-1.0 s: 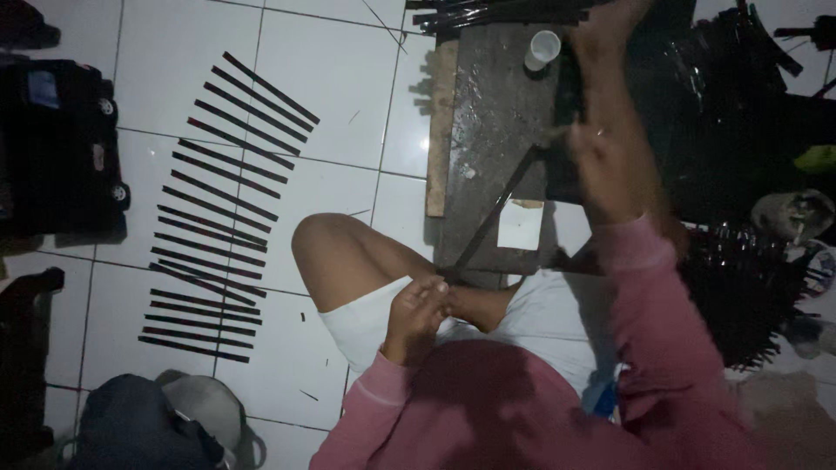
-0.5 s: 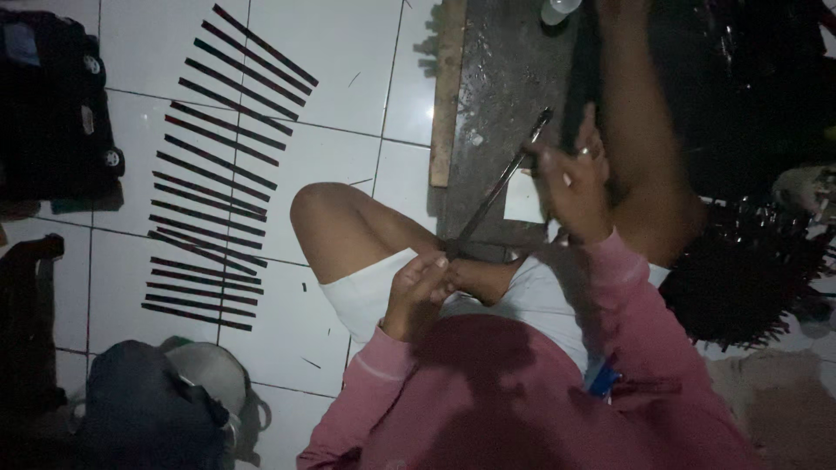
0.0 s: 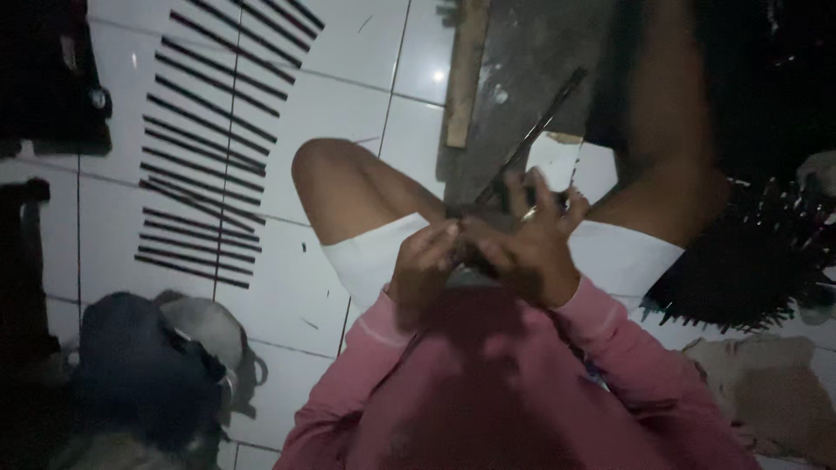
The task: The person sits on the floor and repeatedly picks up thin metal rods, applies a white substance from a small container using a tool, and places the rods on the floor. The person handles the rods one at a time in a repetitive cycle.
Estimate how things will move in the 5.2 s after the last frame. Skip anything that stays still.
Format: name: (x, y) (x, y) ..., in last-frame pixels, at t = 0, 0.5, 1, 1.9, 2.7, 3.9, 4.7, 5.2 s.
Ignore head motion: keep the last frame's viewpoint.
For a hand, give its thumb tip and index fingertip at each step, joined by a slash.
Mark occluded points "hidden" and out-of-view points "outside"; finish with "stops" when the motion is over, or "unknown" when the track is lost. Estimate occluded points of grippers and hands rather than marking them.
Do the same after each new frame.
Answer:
thin glossy black strip: (526, 141) (525, 141) (514, 154) outside outside stops
thin glossy black strip: hidden hidden hidden hidden outside (510, 101) (511, 126) (513, 123)
left hand: (453, 231)/(466, 238) (452, 227)/(465, 242) (450, 233)/(457, 241) outside outside (447, 187)/(445, 184) (445, 212)/(449, 205) (441, 211)/(448, 206)
right hand: (483, 241)/(470, 219) (479, 239)/(468, 216) (585, 99)/(580, 75) (657, 143)/(657, 132) (642, 162)/(640, 138) (632, 98)/(657, 47) outside outside

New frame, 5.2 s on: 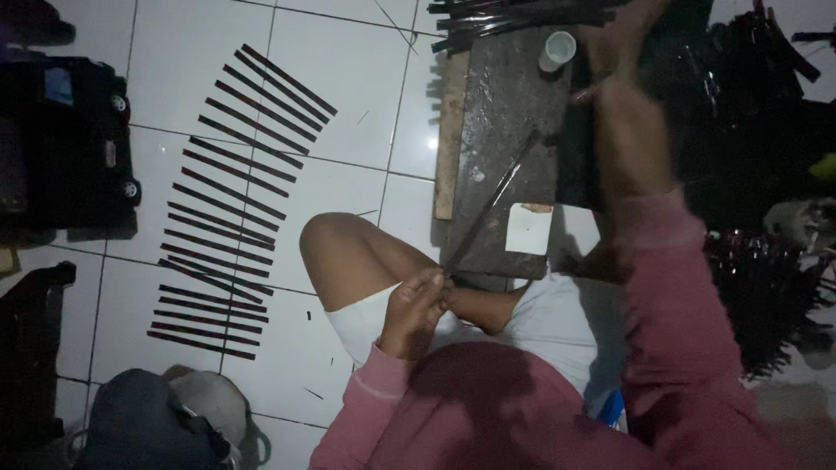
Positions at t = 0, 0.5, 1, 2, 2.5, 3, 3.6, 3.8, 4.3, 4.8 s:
thin glossy black strip: (492, 201) (492, 206) (497, 199) (494, 199) (469, 206) (274, 15) (294, 64) stops
thin glossy black strip: hidden hidden hidden hidden hidden hidden hidden hidden (511, 26) (503, 139)
left hand: (435, 280)/(441, 275) (438, 280)/(444, 276) (441, 283)/(453, 286) (444, 278)/(454, 288) (415, 273)/(423, 274) (295, 56)/(297, 49) (336, 87)/(343, 83) (348, 85)/(354, 80) (439, 37)/(440, 39) (427, 175)/(427, 169)
right hand: (601, 92)/(583, 95) (548, 156)/(546, 164) (476, 274)/(465, 256) (504, 223)/(496, 206) (565, 146)/(556, 137) (635, 187)/(636, 171) (632, 193)/(635, 178) (626, 201)/(627, 186) (617, 222)/(618, 199) (611, 229)/(614, 207)

